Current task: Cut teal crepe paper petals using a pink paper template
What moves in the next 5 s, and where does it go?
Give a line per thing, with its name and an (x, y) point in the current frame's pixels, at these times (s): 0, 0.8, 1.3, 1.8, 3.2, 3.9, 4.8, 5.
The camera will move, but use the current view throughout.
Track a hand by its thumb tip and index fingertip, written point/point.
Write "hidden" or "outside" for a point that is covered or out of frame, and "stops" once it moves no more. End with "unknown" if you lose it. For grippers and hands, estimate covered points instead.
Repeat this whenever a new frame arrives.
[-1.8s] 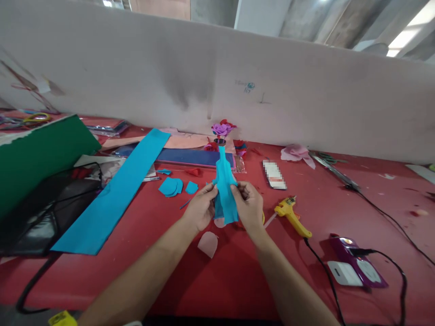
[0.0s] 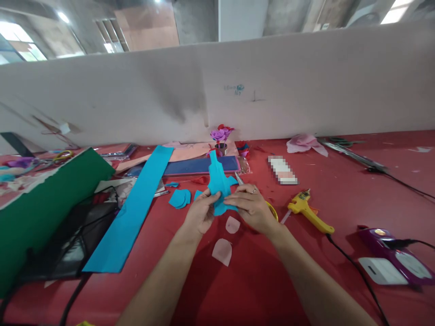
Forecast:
small pink petal template: (232, 225) (232, 225) (232, 225) (232, 225) (229, 204) (231, 197) (225, 195) (223, 195)
folded teal crepe paper piece: (219, 185) (230, 182) (229, 182) (232, 184) (227, 185) (231, 180) (225, 179) (222, 180)
left hand: (224, 192)/(220, 191) (234, 197)/(231, 191) (233, 195)/(232, 191) (229, 196)/(229, 200) (231, 198)/(229, 200) (216, 190)/(216, 186) (225, 193)/(220, 195) (225, 193)/(218, 196)
right hand: (232, 202)/(222, 205) (234, 194)/(236, 199) (234, 194)/(237, 195) (231, 196)/(232, 196) (231, 201)/(232, 200) (234, 194)/(235, 194) (230, 201)/(231, 192) (232, 199)/(236, 189)

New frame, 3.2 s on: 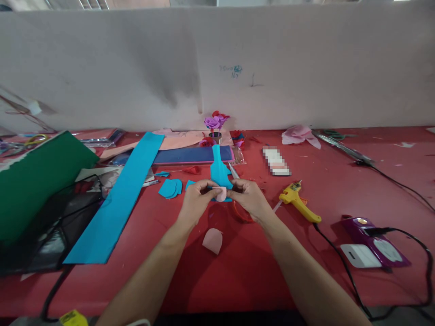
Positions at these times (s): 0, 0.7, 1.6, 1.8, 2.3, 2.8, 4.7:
scissors with red and yellow handles: (239, 183) (239, 183) (239, 183) (239, 183) (239, 183) (239, 183) (231, 203)
small pink petal template: (221, 194) (223, 187) (216, 185) (214, 185) (219, 186) (220, 186) (194, 174)
folded teal crepe paper piece: (220, 175) (224, 170) (217, 169) (214, 169) (219, 170) (220, 170) (189, 163)
left hand: (223, 188)/(221, 190) (207, 179)/(208, 176) (217, 183)/(212, 185) (217, 183)/(210, 186) (222, 184)/(219, 183) (225, 185)/(221, 183) (197, 174)/(194, 174)
right hand: (223, 191)/(224, 191) (226, 184)/(227, 185) (222, 191)/(223, 182) (224, 190)/(229, 179) (227, 185)/(227, 185) (227, 185)/(228, 187) (234, 235)/(234, 208)

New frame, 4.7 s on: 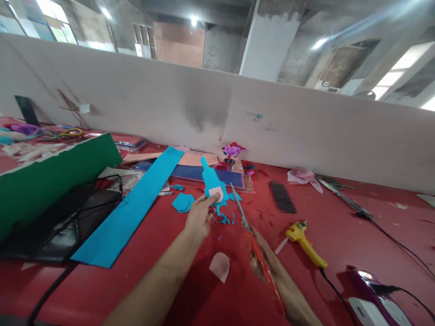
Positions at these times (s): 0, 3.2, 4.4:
scissors with red and yellow handles: (247, 228) (266, 250) (265, 210)
small pink petal template: (216, 194) (234, 220) (239, 226)
folded teal crepe paper piece: (213, 183) (241, 209) (237, 220)
left hand: (219, 194)/(215, 194) (236, 222)/(237, 218) (243, 227)/(240, 227)
right hand: (250, 261)/(247, 234) (279, 265)/(266, 254) (250, 223)/(257, 209)

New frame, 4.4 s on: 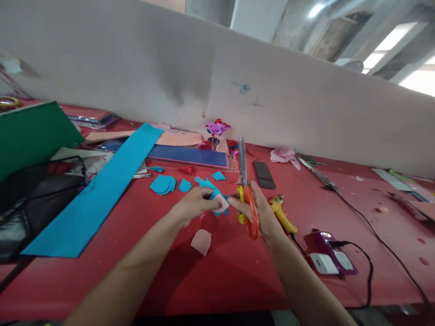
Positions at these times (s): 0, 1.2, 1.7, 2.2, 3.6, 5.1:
scissors with red and yellow handles: (245, 186) (219, 205) (224, 201) (225, 203) (237, 192) hidden
small pink petal template: (220, 204) (180, 169) (197, 180) (197, 180) (218, 209) (202, 182)
folded teal crepe paper piece: (217, 198) (182, 167) (198, 174) (198, 176) (218, 201) (202, 176)
left hand: (224, 204)/(221, 205) (184, 169)/(180, 169) (202, 180)/(198, 178) (200, 181)/(198, 179) (219, 213)/(219, 209) (207, 175)/(202, 178)
right hand: (230, 200)/(238, 186) (222, 211)/(214, 213) (228, 206)/(220, 212) (225, 206)/(221, 215) (225, 205)/(230, 195) unknown

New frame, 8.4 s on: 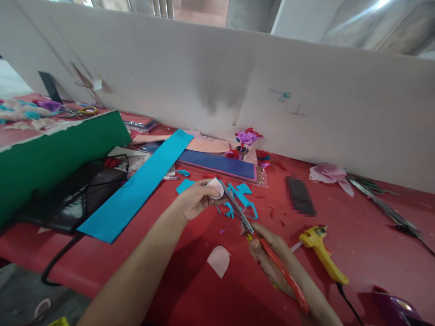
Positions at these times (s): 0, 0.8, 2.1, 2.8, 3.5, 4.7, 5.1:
scissors with red and yellow handles: (251, 231) (271, 215) (289, 212) (262, 210) (289, 205) (287, 208) (280, 214)
small pink petal template: (215, 188) (243, 221) (250, 235) stops
folded teal crepe paper piece: (217, 187) (246, 216) hidden (202, 188) (209, 193) stops
teal crepe paper offcut: (241, 197) (241, 197) (241, 197) (241, 197) (248, 202) (266, 220) (270, 219)
left hand: (220, 195)/(220, 191) (247, 233)/(247, 228) (243, 230)/(244, 226) (206, 191)/(205, 191) (237, 201)/(248, 200) (246, 213)/(252, 216) (252, 216)/(259, 222)
right hand: (250, 237)/(242, 237) (252, 223)/(260, 211) (273, 218)/(279, 205) (261, 221)/(260, 211) (275, 209)/(281, 208) (284, 203)/(277, 213) (271, 217)/(266, 213)

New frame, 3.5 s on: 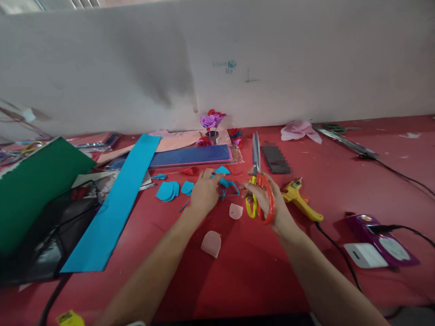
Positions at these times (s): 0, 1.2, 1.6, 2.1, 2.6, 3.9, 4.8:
scissors with red and yellow handles: (256, 174) (253, 178) (247, 186) (283, 172) hidden (251, 179) (243, 184)
small pink petal template: (236, 211) (236, 211) (236, 211) (236, 211) (236, 211) (218, 196) (227, 198)
teal crepe paper offcut: (224, 184) (233, 196) (232, 194) (258, 170) hidden (232, 185) (222, 182)
left hand: (215, 187)/(226, 182) (220, 195)/(226, 196) (222, 197)/(230, 200) (218, 195)/(223, 194) (229, 204)/(230, 197) (217, 189)/(219, 188) (226, 192)/(221, 194)
right hand: (244, 182)/(251, 179) (247, 175)/(247, 185) (237, 192)/(237, 189) (260, 179)/(272, 171) unknown

